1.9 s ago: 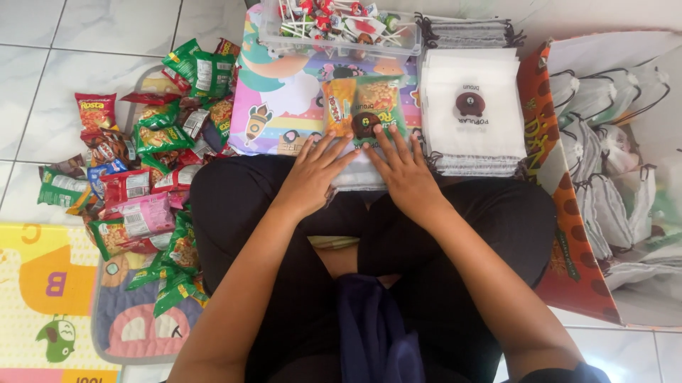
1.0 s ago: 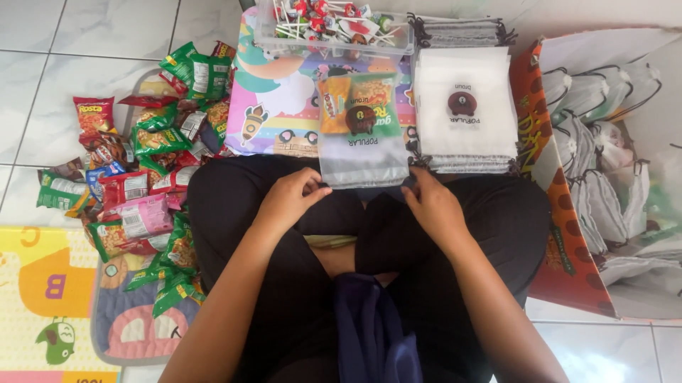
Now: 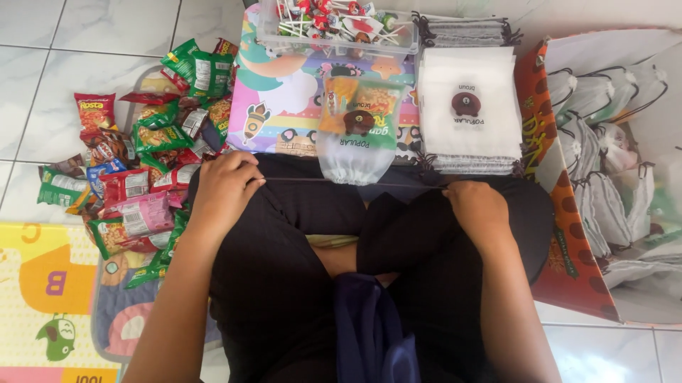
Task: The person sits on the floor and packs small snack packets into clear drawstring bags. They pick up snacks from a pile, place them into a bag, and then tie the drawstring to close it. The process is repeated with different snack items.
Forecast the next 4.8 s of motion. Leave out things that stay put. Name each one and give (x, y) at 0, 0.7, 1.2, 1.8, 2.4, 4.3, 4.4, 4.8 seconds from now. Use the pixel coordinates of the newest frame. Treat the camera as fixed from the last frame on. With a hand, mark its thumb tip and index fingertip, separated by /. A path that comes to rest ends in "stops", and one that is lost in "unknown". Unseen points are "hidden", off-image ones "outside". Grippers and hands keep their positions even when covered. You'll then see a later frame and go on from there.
clear drawstring bag filled with snacks: (358, 127) (361, 128) (364, 128) (365, 129) (380, 170) hidden hidden hidden
left hand: (261, 183)/(258, 182) (311, 132)/(318, 104) (387, 124)/(390, 91) (390, 126)/(390, 90) (346, 210)/(336, 143) (323, 136)/(319, 126) stops
right hand: (449, 192)/(452, 195) (377, 203)/(370, 199) (364, 172)/(362, 182) (367, 180)/(366, 195) (406, 196)/(392, 221) unknown

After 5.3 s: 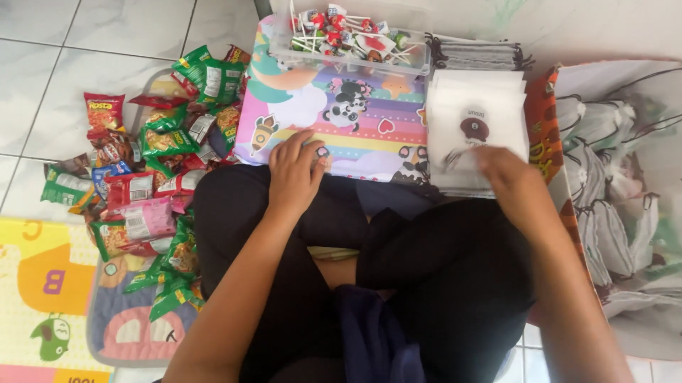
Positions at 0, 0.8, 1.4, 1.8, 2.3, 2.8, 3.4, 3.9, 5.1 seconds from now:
clear drawstring bag with bear print: (476, 130) (369, 120) stops
green Garuda Rosta packet: (167, 143) (167, 143) (167, 143) (164, 139) (342, 173) (366, 166) (368, 177) (386, 163) (478, 84)
left hand: (323, 159)/(321, 145) (294, 148)/(298, 135) (157, 139)/(134, 126) (156, 148)/(141, 129) (325, 196)/(301, 163) (350, 170)/(346, 148) (357, 173)/(350, 156) (356, 177)/(348, 145) (213, 107)/(212, 107)
right hand: (476, 162)/(473, 155) (352, 175)/(344, 158) (356, 176)/(348, 159) (354, 179)/(347, 155) (355, 196)/(370, 147) (372, 180)/(383, 150) (372, 185)/(377, 165) (394, 173)/(410, 148) (493, 119)/(484, 104)

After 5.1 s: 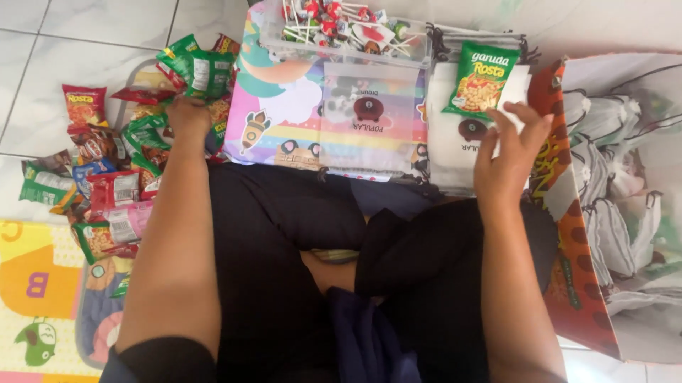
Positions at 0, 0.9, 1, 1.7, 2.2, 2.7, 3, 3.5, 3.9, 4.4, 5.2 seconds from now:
brown Hello Panda packet: hidden (187, 114) (182, 109) (354, 149) (371, 166) (365, 173) (414, 140) (494, 118) stops
left hand: (199, 104)/(198, 104) (197, 116)/(175, 116) (188, 112)/(172, 115) (336, 166)/(314, 138) (367, 169)/(362, 153) (373, 176)/(363, 159) (330, 156)/(326, 126) (140, 128)/(141, 121) (131, 174)/(111, 161) (150, 167)/(120, 161) (95, 158)/(36, 155)
right hand: (498, 125)/(489, 110) (510, 130)/(488, 114) (507, 125)/(488, 118) (385, 174)/(400, 132) (374, 176)/(382, 166) (365, 189)/(374, 175) (417, 159)/(433, 153) (495, 131)/(547, 102) (505, 127)/(544, 104) (511, 133)/(531, 111) (515, 133)/(528, 112)

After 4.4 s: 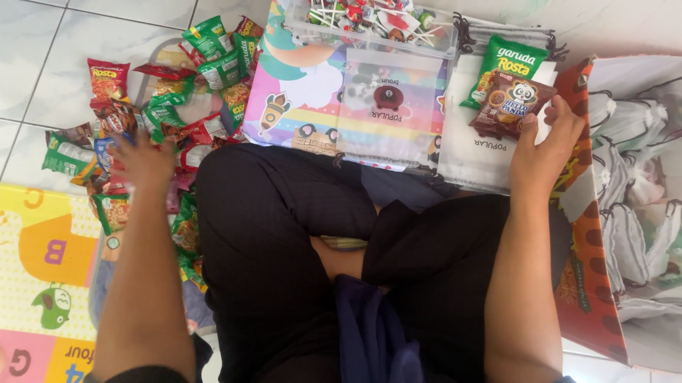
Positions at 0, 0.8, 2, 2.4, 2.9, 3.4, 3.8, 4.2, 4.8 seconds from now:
small orange snack packet: hidden hidden (126, 117) (123, 106) (208, 95) (188, 110) stops
red Garuda Rosta packet: (108, 80) (108, 80) (108, 80) (108, 80) (108, 80) (112, 64) (113, 72) (109, 69) (141, 66)
green snack packet with white label: (67, 155) (64, 150) (68, 138) hidden hidden hidden hidden hidden hidden
left hand: (172, 138)/(144, 131) (120, 127)/(65, 120) (85, 125)/(47, 135) (136, 115)/(105, 111) (219, 142)/(208, 106) (129, 79)/(85, 55) (155, 104)/(126, 85) (126, 88)/(100, 69) (150, 75)/(135, 59)
right hand: (533, 121)/(555, 99) (536, 121)/(552, 100) (539, 120)/(548, 95) (527, 118)/(537, 92) (526, 119)/(534, 91) (535, 120)/(546, 93) (534, 122)/(542, 92) (544, 123)/(554, 98) (552, 115)/(542, 110)

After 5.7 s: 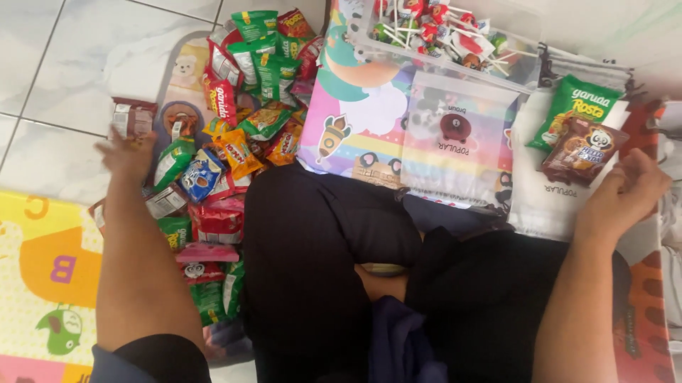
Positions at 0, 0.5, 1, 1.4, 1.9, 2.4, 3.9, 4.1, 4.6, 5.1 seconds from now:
clear drawstring bag with bear print: (455, 137) (455, 137) (455, 137) (455, 137) (455, 137) (455, 137) (455, 137) (455, 137) (454, 144) (436, 133)
small orange snack packet: (218, 128) (220, 125) (184, 125) (405, 208) (520, 244) (582, 278) outside stops
brown lollipop: hidden hidden hidden hidden hidden hidden hidden hidden (512, 63) (530, 100)
brown snack packet with white label: (134, 118) (194, 108) (207, 113) (219, 118) stops
left hand: (154, 131)/(126, 124) (216, 129)/(216, 122) (198, 122)/(196, 98) (373, 196)/(382, 157) (481, 229)/(472, 185) (499, 226)/(494, 183) (439, 195)/(427, 191) (442, 198)/(428, 192) (429, 194)/(427, 186) (433, 193)/(436, 193)
right hand: (624, 176)/(634, 152) (622, 174)/(631, 152) (632, 182)/(644, 157) (623, 182)/(630, 171) (493, 217)/(479, 204) (502, 222)/(490, 214) (554, 150)/(571, 130) (514, 73)/(521, 60) (483, 52)/(491, 62) (530, 153)/(552, 153)

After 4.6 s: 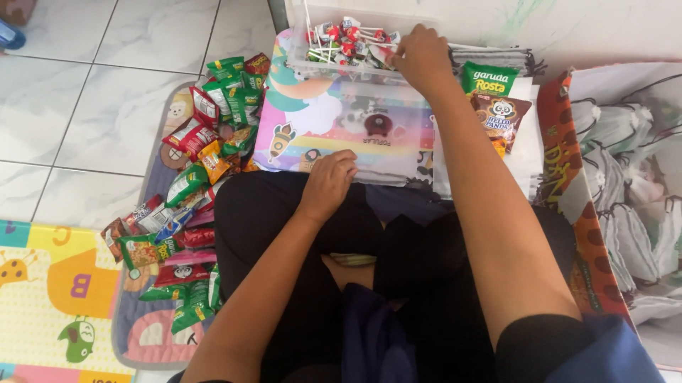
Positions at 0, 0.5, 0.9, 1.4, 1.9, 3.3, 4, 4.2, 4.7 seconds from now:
clear drawstring bag with bear print: (379, 131) (362, 124) (361, 124) (362, 128) (360, 129) (409, 166) (398, 208) stops
green Garuda Rosta packet: (487, 87) (487, 87) (487, 87) (480, 93) (474, 82) (394, 165) (381, 194) (378, 204) (376, 194)
brown lollipop: (396, 55) (413, 80) (428, 101) (447, 129) stops
left hand: (354, 171)/(353, 165) (357, 169)/(362, 171) (359, 170)/(366, 165) (359, 170)/(372, 159) (364, 174)/(373, 151) (436, 248)/(460, 224) (374, 201)/(377, 185) (372, 195)/(371, 183) (367, 195)/(365, 187)
right hand: (389, 55)/(400, 62) (446, 129)/(461, 126) (449, 120)/(462, 107) (489, 77)/(518, 52) (501, 99)/(504, 79) (420, 191)/(422, 183) (420, 201)/(418, 188) (414, 203)/(410, 188) (419, 214)/(411, 195)

